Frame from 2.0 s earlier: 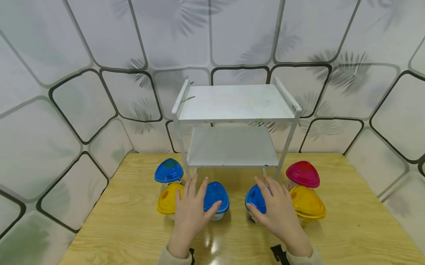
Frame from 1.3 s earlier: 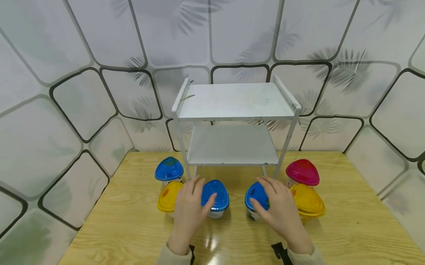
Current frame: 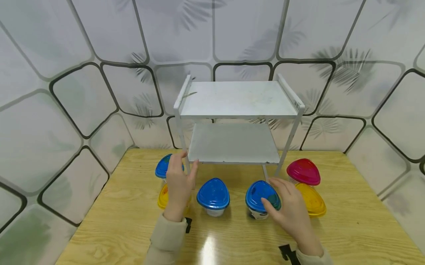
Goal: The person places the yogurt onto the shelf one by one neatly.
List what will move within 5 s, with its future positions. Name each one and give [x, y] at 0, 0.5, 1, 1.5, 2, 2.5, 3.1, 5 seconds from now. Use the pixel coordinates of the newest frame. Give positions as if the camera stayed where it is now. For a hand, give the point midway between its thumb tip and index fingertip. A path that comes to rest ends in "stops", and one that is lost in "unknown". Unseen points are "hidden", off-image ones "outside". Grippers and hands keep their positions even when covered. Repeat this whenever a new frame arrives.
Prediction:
left hand: [192, 156] [183, 145] [185, 142] [185, 142] [187, 143] [187, 143] [187, 143] [186, 133]
right hand: [265, 190] [273, 189] [290, 190] [308, 195] [316, 200] [318, 202] [311, 206] [306, 202]

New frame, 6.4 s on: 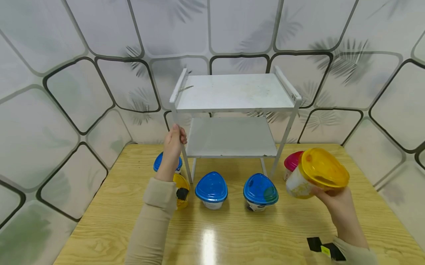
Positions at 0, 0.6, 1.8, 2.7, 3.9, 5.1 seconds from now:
yellow-lidded mango yogurt cup: [316, 173] [309, 160] [269, 106] [226, 77] [206, 77] [194, 78]
right hand: [313, 177] [306, 166] [266, 108] [225, 75] [222, 78] [206, 86]

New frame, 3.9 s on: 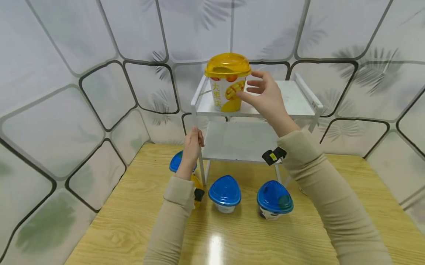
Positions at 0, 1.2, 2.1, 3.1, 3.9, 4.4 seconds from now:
yellow-lidded mango yogurt cup: [227, 82] [215, 83] [209, 82] stops
right hand: [243, 83] [227, 91] [226, 91] [266, 134] [275, 168] [281, 182]

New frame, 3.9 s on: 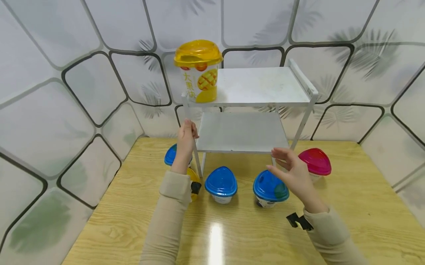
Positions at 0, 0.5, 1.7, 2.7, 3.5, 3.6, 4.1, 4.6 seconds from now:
right hand: [270, 159] [276, 172] [276, 187] [276, 188] [272, 190] stops

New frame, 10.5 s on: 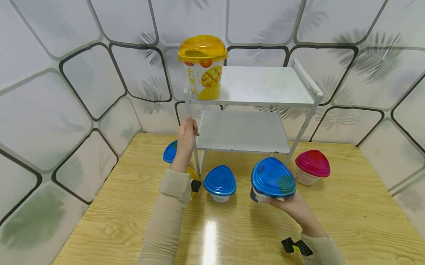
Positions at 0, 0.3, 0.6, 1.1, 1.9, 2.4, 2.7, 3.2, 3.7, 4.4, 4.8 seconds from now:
blue-lidded blueberry yogurt cup: [272, 180] [272, 179] [273, 176] [275, 169] [280, 157] [283, 150] [282, 145] [284, 135] [285, 125] [304, 101] [311, 83]
right hand: [269, 184] [269, 182] [270, 179] [273, 173] [277, 162] [279, 153] [277, 149] [280, 139] [281, 129] [298, 106] [304, 88]

